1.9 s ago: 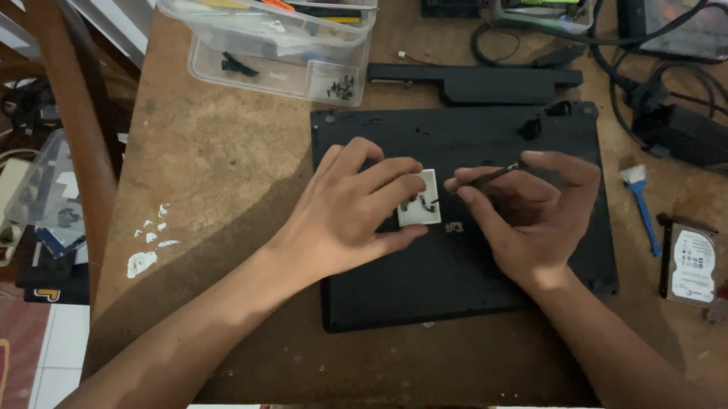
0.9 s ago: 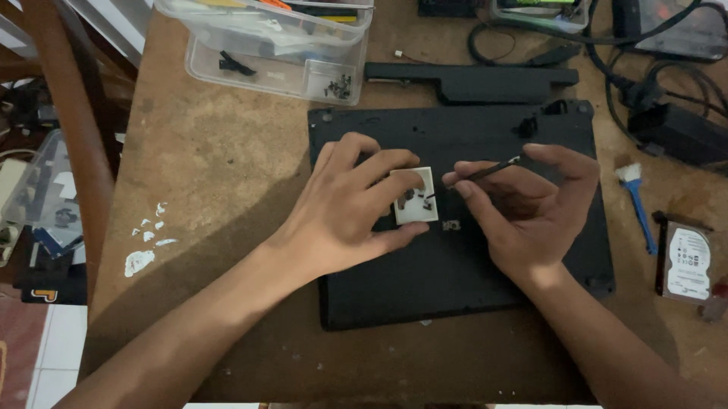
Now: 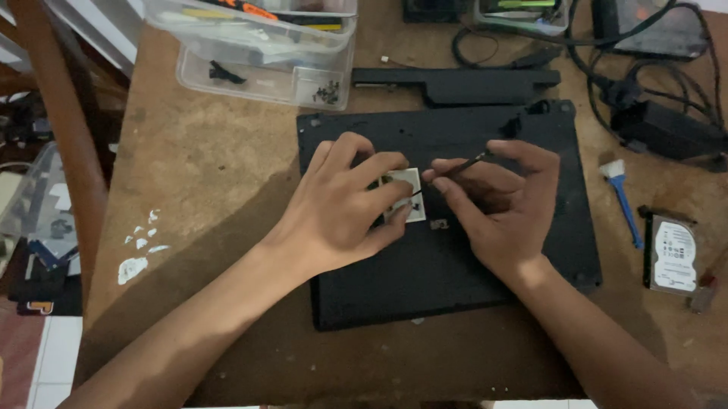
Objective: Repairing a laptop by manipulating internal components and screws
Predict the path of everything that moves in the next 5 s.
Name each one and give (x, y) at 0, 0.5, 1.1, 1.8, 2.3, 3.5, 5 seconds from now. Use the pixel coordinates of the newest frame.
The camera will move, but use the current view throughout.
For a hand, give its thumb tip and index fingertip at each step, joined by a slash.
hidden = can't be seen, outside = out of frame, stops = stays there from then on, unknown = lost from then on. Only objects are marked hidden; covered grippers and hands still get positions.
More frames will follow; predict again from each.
thin black precision screwdriver: (455, 170) (460, 167) (514, 264) (525, 185) (468, 112) (452, 127) (467, 114)
left hand: (403, 203)/(404, 193) (417, 186)/(408, 200) (426, 267)/(422, 265) (460, 205)/(469, 186) (438, 145)/(442, 108) (432, 148)/(444, 113) (351, 161)/(346, 148)
right hand: (442, 185)/(492, 150) (448, 182)/(493, 145) (490, 286)/(587, 243) (490, 199)/(496, 183) (458, 135)/(495, 89) (446, 154)/(465, 115) (465, 133)/(492, 94)

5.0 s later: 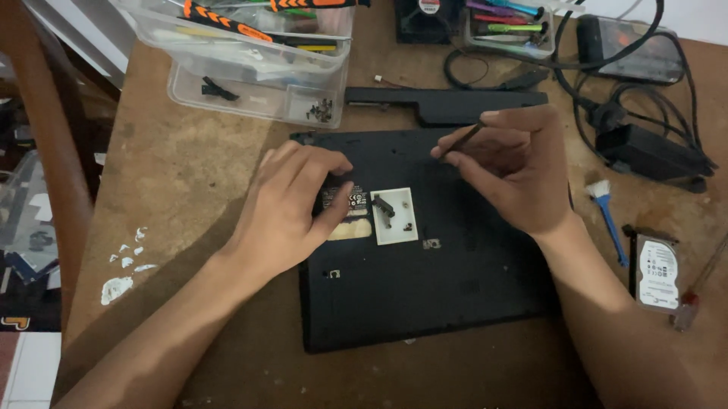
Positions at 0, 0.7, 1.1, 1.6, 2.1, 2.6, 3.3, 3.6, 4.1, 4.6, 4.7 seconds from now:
thin black precision screwdriver: (461, 141) (460, 142) (461, 147) (459, 153) (453, 156) (458, 152) (455, 155) (457, 151) (464, 157) (461, 155) (455, 155)
small white square screw tray: (394, 216) (394, 216) (394, 216) (394, 216) (394, 216) (394, 216) (394, 216) (397, 216) (394, 164) (404, 68) (405, 62)
left hand: (345, 183)/(341, 171) (345, 184)/(343, 167) (343, 183)/(341, 166) (342, 184)/(341, 162) (341, 182)/(339, 160) (340, 185)/(339, 160) (384, 261)/(375, 181) (403, 268)/(404, 190) (403, 194)/(399, 133) (409, 91)/(401, 53) (399, 80)/(398, 47)
right hand: (458, 158)/(485, 124) (456, 162)/(488, 125) (458, 165)/(485, 131) (447, 176)/(480, 136) (432, 179)/(461, 133) (441, 171)/(489, 141) (442, 180)/(474, 145) (439, 173)/(454, 133) (444, 182)/(479, 138) (448, 176)/(474, 143) (445, 177)/(452, 158)

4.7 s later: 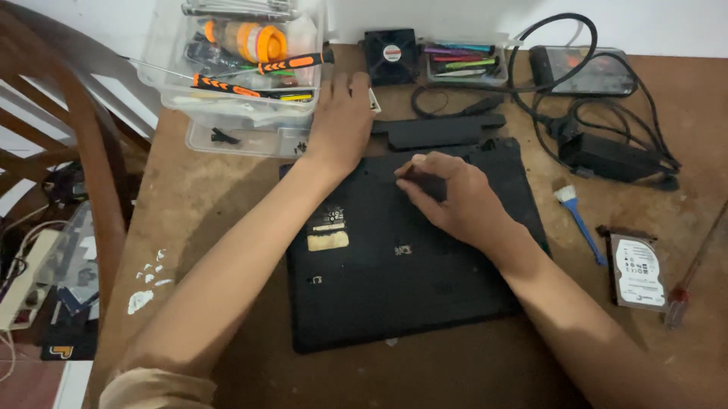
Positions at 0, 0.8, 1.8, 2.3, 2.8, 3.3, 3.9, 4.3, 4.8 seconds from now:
thin black precision screwdriver: (409, 169) (408, 174) (407, 166) (403, 166) (530, 120) (529, 147) (542, 147) (541, 147) (470, 136)
small white square screw tray: (373, 101) hidden (342, 94) stops
black laptop: (408, 240) (408, 240) (408, 240) (408, 240) (410, 241) (410, 241) (421, 257) stops
left hand: (370, 115)/(363, 90) (349, 116)/(350, 81) (346, 166)/(372, 153) (334, 159)/(355, 144) (356, 180)/(351, 167) (340, 175)/(354, 169) (275, 145)/(281, 156) (298, 145)/(297, 144) (293, 143)/(293, 149)
right hand: (404, 189)/(407, 172) (405, 191)/(409, 167) (399, 185)/(412, 152) (405, 182)/(414, 157) (532, 127)/(538, 129) (526, 146)/(521, 135) (543, 138)/(542, 133) (543, 138)/(541, 132) (473, 132)/(472, 119)

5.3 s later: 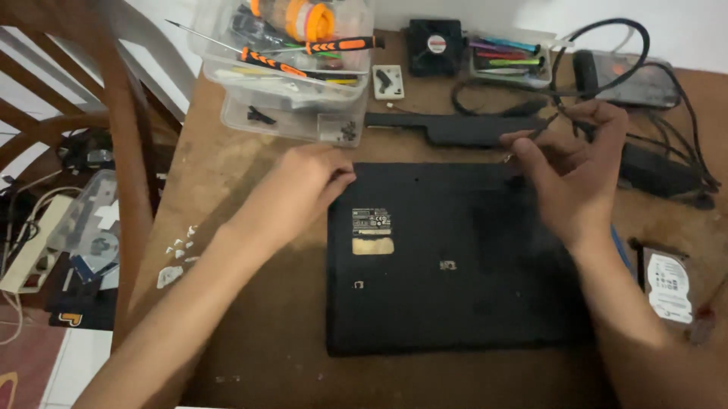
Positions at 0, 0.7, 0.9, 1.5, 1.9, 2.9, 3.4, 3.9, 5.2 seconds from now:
thin black precision screwdriver: (537, 134) (465, 140) (467, 142) (470, 144) (466, 148) (431, 160) stops
left hand: (353, 179)/(349, 180) (419, 178)/(416, 184) (421, 183)/(419, 183) (418, 182)/(419, 182) (419, 179)/(420, 180) (359, 171)/(365, 164) (354, 163)/(361, 158) (357, 167)/(361, 162) (360, 179)/(365, 173)
right hand: (525, 145)/(567, 120) (451, 151)/(478, 122) (451, 154)/(485, 124) (458, 155)/(487, 127) (451, 159)/(483, 132) (423, 171)/(442, 143) (420, 175)/(435, 146) stops

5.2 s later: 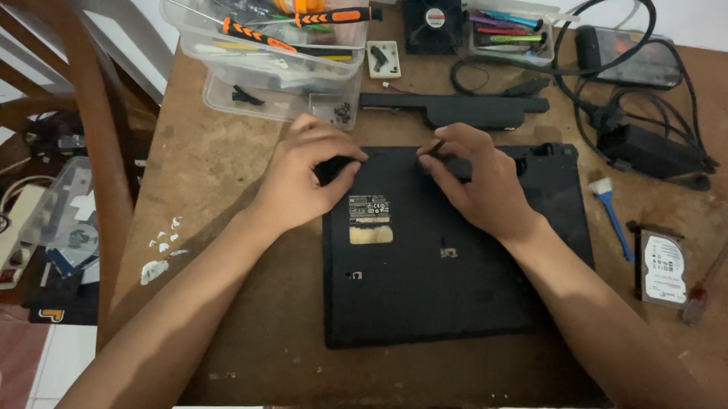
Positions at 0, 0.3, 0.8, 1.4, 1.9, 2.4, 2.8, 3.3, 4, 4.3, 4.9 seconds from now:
thin black precision screwdriver: (435, 149) (432, 151) (427, 149) (432, 149) (519, 122) (536, 117) (538, 122) (538, 121) (539, 122) (554, 115) (606, 142)
left hand: (360, 164)/(365, 158) (361, 167)/(362, 163) (360, 165)/(363, 164) (358, 159)/(362, 156) (352, 155)/(357, 149) (324, 112)/(336, 109) (323, 113)/(336, 118) (330, 111)/(340, 113) (325, 114)/(325, 117) (334, 116)/(333, 105) (328, 114)/(344, 109)
right hand: (423, 158)/(438, 127) (423, 158)/(437, 128) (429, 158)/(433, 126) (427, 156)/(437, 127) (505, 135)/(540, 100) (532, 117)/(563, 90) (534, 121)/(563, 93) (531, 121)/(565, 92) (534, 120)/(566, 94) (548, 116)/(585, 90) (609, 132)/(642, 117)

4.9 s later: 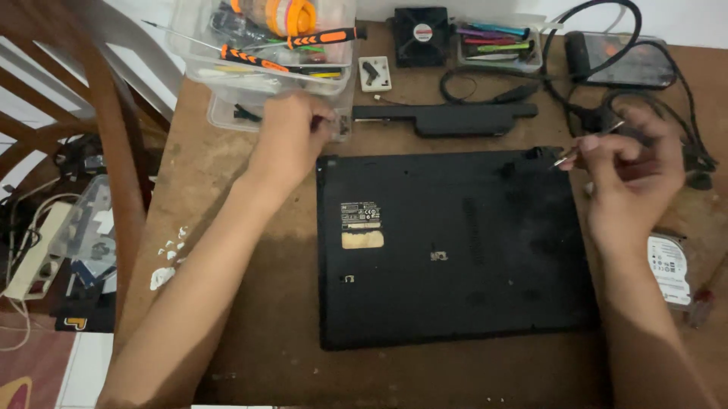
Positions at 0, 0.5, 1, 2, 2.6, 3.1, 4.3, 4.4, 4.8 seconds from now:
thin black precision screwdriver: (589, 143) (577, 147) (577, 146) (629, 136) (624, 180) (555, 207) (580, 143) stops
left hand: (321, 126)/(336, 121) (335, 127)/(329, 135) (331, 129)/(327, 142) (322, 128)/(323, 129) (464, 206)/(472, 190) (489, 209)/(507, 190) (538, 160)/(551, 138) (539, 161)/(554, 139) (534, 162)/(550, 132)
right hand: (591, 133)/(622, 117) (575, 139)/(606, 119) (577, 135)/(608, 119) (633, 126)/(674, 114) (614, 181)/(685, 173) (551, 210)/(613, 189) (578, 151)/(609, 133) (582, 150)/(606, 139) (581, 145)/(590, 158)

